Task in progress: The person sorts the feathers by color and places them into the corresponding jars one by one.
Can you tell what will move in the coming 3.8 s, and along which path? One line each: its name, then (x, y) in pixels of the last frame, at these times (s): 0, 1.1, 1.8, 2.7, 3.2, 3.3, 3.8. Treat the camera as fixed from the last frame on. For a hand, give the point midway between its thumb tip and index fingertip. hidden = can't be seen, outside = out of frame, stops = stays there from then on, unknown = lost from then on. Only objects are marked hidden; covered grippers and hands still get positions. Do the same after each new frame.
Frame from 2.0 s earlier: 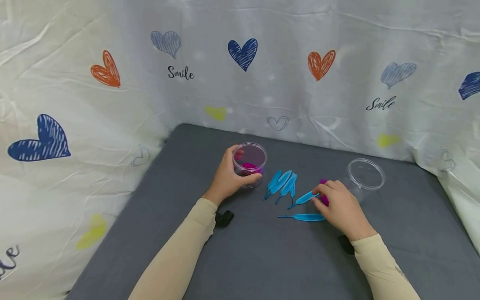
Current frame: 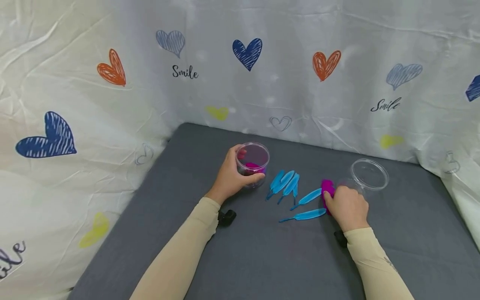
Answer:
magenta feather: (328, 191) (318, 174) (273, 147) (244, 144) (245, 155) (245, 156) (245, 163)
right hand: (315, 198) (306, 174) (262, 152) (235, 149) (238, 158) (238, 159) (252, 160)

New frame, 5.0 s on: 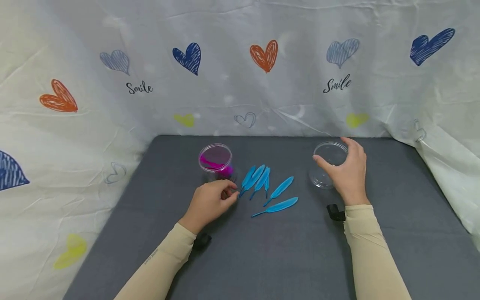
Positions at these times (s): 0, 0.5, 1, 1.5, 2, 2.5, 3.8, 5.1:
clear plastic jar: (328, 164) (322, 165) (320, 165) (319, 164) (320, 165) (317, 167) (317, 167) (312, 167)
blue feather: (247, 177) (248, 177) (249, 177) (256, 176) (265, 160) (303, 156) (314, 169) (314, 169)
left hand: (222, 191) (226, 192) (226, 191) (230, 190) (240, 170) (276, 156) (294, 157) (233, 186)
right hand: (312, 147) (304, 150) (303, 150) (304, 149) (304, 149) (300, 150) (298, 150) (295, 153)

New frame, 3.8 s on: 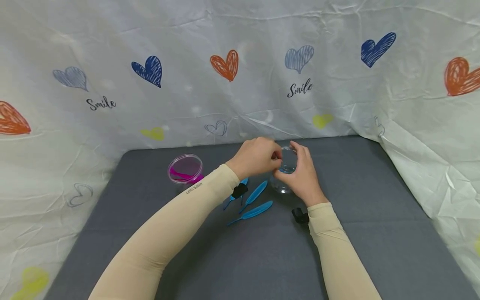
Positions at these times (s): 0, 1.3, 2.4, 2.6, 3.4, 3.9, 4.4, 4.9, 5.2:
blue feather: (230, 183) (230, 183) (231, 185) (231, 186) (237, 186) (245, 168) (264, 157) (276, 160) (281, 163)
left hand: (263, 162) (206, 196) (200, 207) (201, 208) (204, 204) (206, 180) (222, 163) (238, 160) (247, 160)

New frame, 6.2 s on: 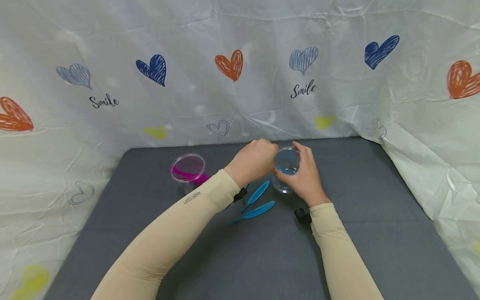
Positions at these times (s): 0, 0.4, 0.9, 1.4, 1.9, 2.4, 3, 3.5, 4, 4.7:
blue feather: (240, 189) (240, 189) (240, 189) (240, 189) (240, 189) (239, 189) (240, 192) (239, 188) (236, 180) (264, 163)
left hand: (258, 159) (243, 163) (230, 174) (218, 186) (215, 196) (212, 205) (210, 206) (209, 202) (212, 189) (233, 169)

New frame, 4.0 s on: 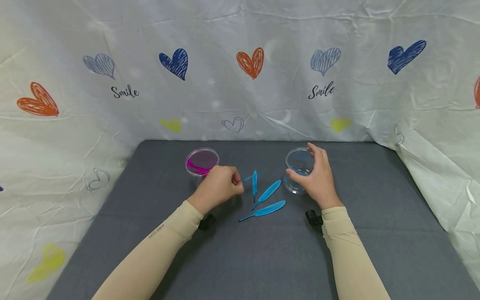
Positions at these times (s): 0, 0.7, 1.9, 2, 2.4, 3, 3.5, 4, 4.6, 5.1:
blue feather: (250, 178) (280, 162) (300, 161) (300, 162) (301, 163) (301, 171) stops
left hand: (225, 185) (249, 166) (269, 161) (270, 161) (273, 162) (272, 161) (257, 167) (243, 181) (238, 196) (233, 197)

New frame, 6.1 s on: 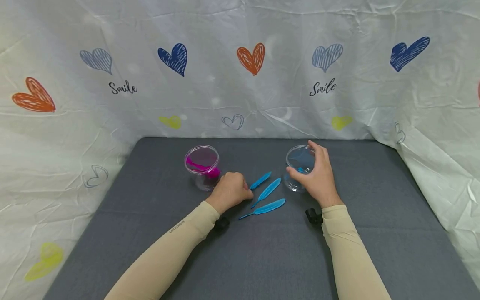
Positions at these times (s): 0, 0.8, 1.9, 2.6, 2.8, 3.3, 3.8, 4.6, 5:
blue feather: (260, 181) (269, 158) (298, 159) (304, 161) (302, 170) stops
left hand: (231, 194) (238, 168) (268, 157) (275, 159) (276, 158) (272, 155) (259, 163) (244, 190) (241, 198)

